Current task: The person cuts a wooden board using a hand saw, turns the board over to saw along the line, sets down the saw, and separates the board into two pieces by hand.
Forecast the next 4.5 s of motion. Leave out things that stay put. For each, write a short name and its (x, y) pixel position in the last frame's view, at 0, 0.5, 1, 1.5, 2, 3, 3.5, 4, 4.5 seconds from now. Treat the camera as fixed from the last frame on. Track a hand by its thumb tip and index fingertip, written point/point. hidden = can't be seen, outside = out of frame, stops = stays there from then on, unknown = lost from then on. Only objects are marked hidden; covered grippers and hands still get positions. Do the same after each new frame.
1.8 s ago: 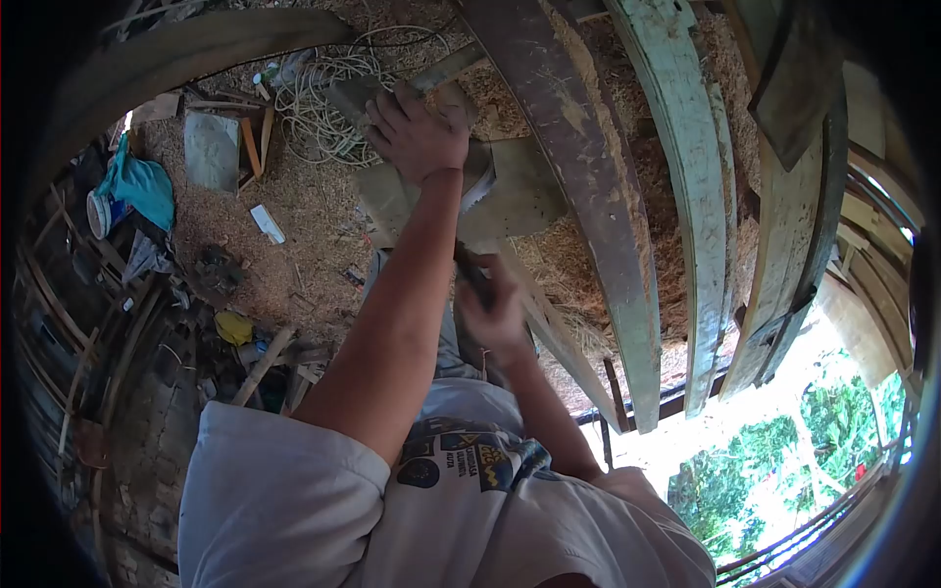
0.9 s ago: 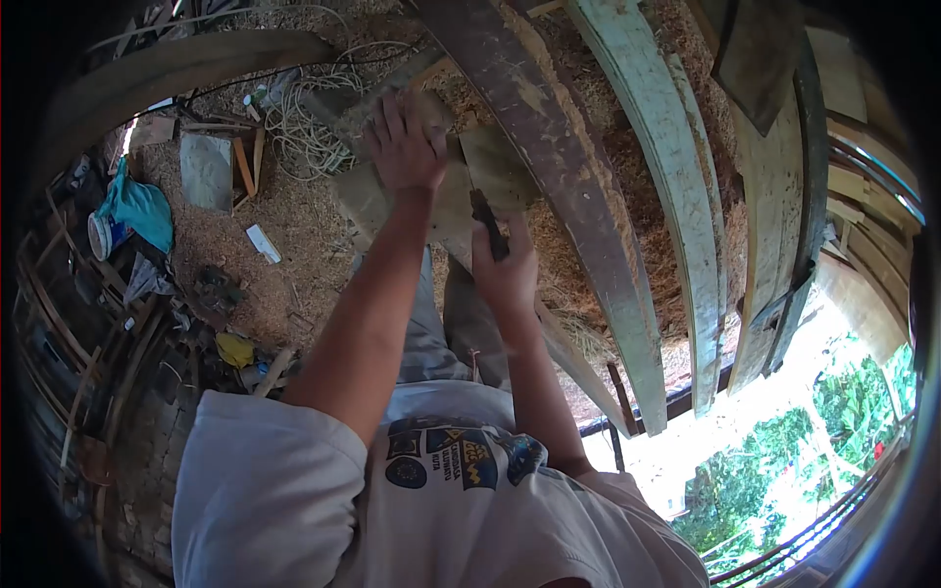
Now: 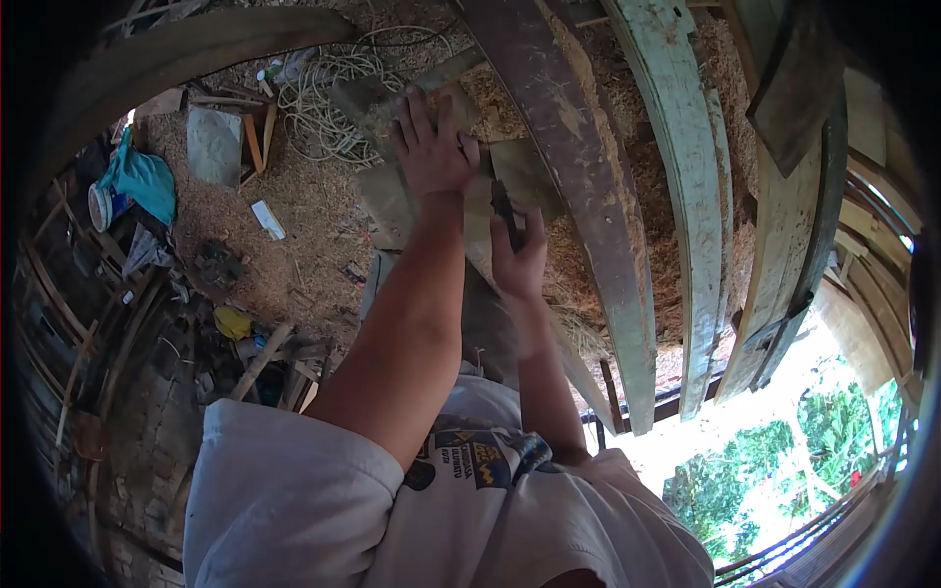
hand saw with dark handle: (498, 191) (504, 241) (500, 221) (499, 198) (506, 242) (498, 187) (500, 216) (509, 250) (509, 271)
right hand: (500, 225)/(509, 213) (513, 275)/(524, 260) (505, 250)/(515, 237) (500, 229)/(510, 214) (508, 275)/(518, 263) (498, 211)/(507, 200) (500, 254)/(509, 236) (509, 293)/(524, 276) (513, 319)/(530, 297)

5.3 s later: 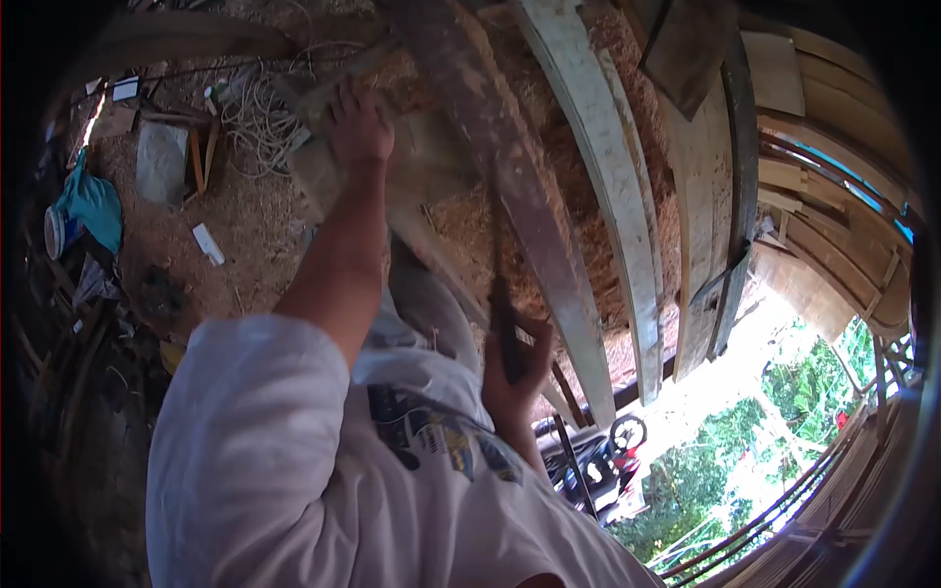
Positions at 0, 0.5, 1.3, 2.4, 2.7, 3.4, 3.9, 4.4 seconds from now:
hand saw with dark handle: (498, 279) (532, 229) (498, 147) (435, 238) (448, 225) (515, 207) (521, 233) (494, 236)
thin wooden board with one white side: (394, 165) (385, 168) (331, 137) (336, 183) (339, 171) (338, 148) (356, 150) (358, 153)
left hand: (376, 111)/(365, 87) (386, 140)/(372, 120) (308, 202)/(293, 191) (324, 213)/(294, 195) (308, 202)/(287, 185) (309, 184)/(300, 181) (347, 201)/(358, 186) (370, 144)/(420, 106)
right hand: (489, 332)/(513, 317) (533, 287)/(553, 279) (507, 206)/(525, 177) (441, 274)/(452, 251) (455, 271)/(463, 250) (514, 264)/(526, 242) (517, 280)/(527, 263) (492, 282)/(503, 265)

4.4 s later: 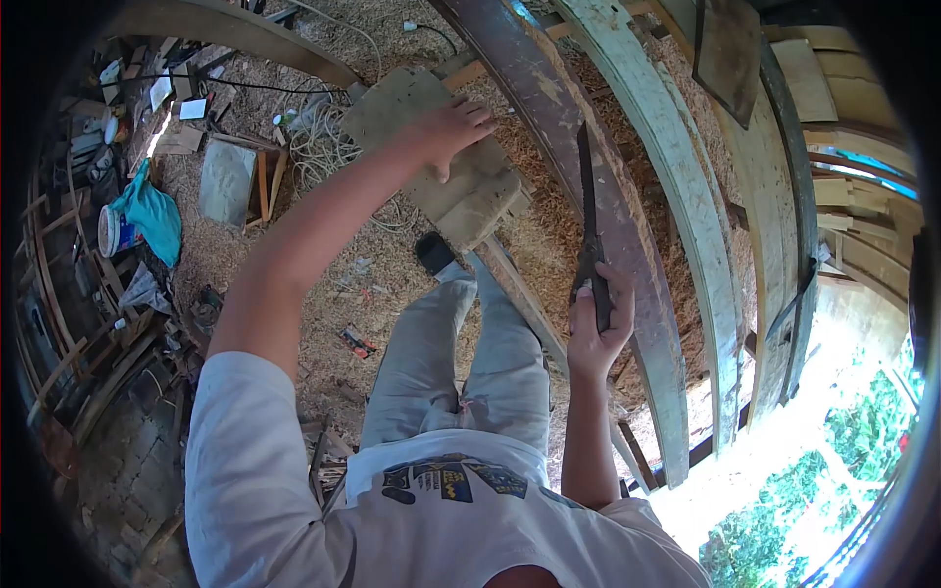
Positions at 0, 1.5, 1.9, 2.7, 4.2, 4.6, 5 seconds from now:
hand saw with dark handle: (590, 231) (511, 167) (521, 165) (514, 144) (526, 124) (517, 125) (519, 130)
thin wooden board with one white side: (437, 162) (458, 185) (470, 186) (493, 196) (477, 191) (482, 208) (483, 204)
left hand: (450, 154)/(500, 115) (403, 141)/(396, 149) (410, 154)/(411, 166) (437, 158)/(426, 164) (410, 146)/(410, 149) (431, 160)/(428, 156) (460, 146)/(455, 115)
right hand: (589, 285)/(601, 264) (520, 237)/(532, 206) (528, 230)/(539, 202) (528, 186)/(529, 161) (530, 156)/(529, 132) (525, 166)/(527, 144) (528, 173)/(530, 153)

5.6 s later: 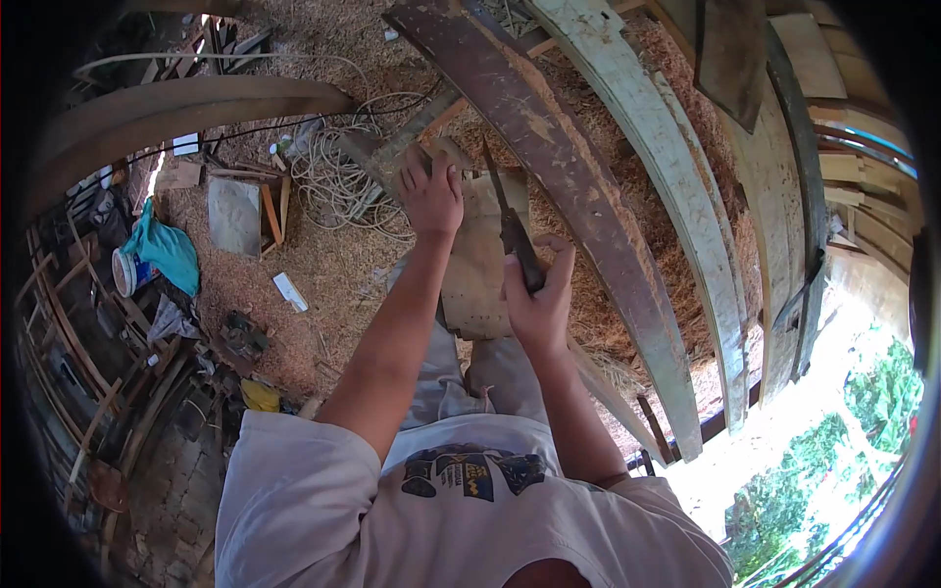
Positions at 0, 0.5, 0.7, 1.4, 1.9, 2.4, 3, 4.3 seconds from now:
hand saw with dark handle: (507, 216) (499, 224) (492, 218) (489, 219) (490, 220) (482, 217) (481, 206) (475, 183)
thin wooden board with one white side: (481, 254) (479, 255) (481, 254) (482, 243) (483, 245) (483, 243) (482, 244) (477, 235)
left hand: (455, 166)/(442, 153) (443, 155)/(410, 133) (445, 154)/(411, 133) (446, 154)/(418, 129) stops
right hand: (513, 260)/(532, 242) (501, 261)/(500, 283) (492, 263)/(500, 282) (507, 263)/(508, 285) (505, 265)/(507, 288) (494, 260)/(499, 280) (492, 245)/(496, 267) (488, 211)/(491, 237)

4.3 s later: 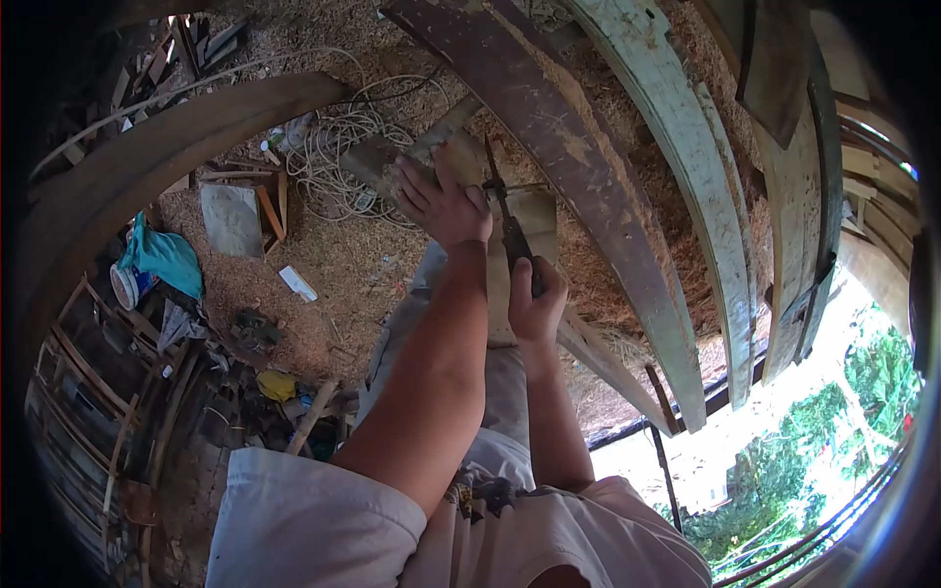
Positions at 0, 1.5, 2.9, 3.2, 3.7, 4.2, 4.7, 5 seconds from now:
hand saw with dark handle: (507, 219) (517, 247) (522, 271) (520, 270) (511, 238) (528, 222) (522, 263) (520, 254)
right hand: (522, 253)/(525, 278) (524, 290)/(528, 312) (531, 318)/(537, 337) (526, 319)/(532, 337) (515, 287)/(521, 307) (532, 261)/(533, 282) (529, 307)/(535, 328) (526, 296)/(529, 318)

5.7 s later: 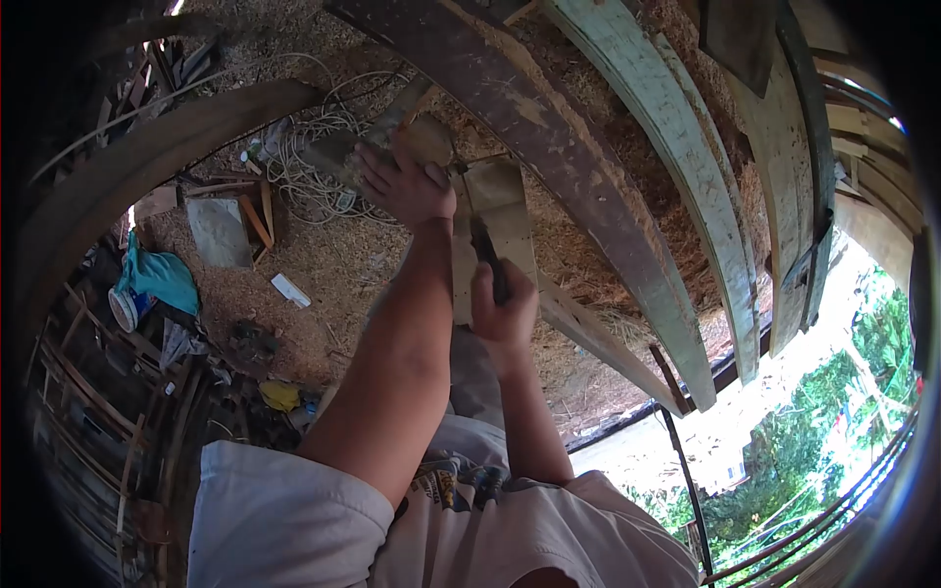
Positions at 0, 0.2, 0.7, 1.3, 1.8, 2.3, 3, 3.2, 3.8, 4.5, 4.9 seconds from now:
hand saw with dark handle: (476, 220) (473, 214) (478, 227) (474, 210) (483, 242) (469, 208) (481, 240) (474, 216) (472, 211) (484, 255) (484, 257)
right hand: (481, 264)/(488, 284) (478, 251)/(486, 273) (484, 272)/(492, 293) (482, 247)/(487, 270) (489, 281)/(493, 300) (475, 242)/(479, 260) (486, 282)/(490, 297) (480, 254)/(484, 273) (479, 255)/(482, 276) (488, 299)/(493, 316) (491, 301)/(494, 315)

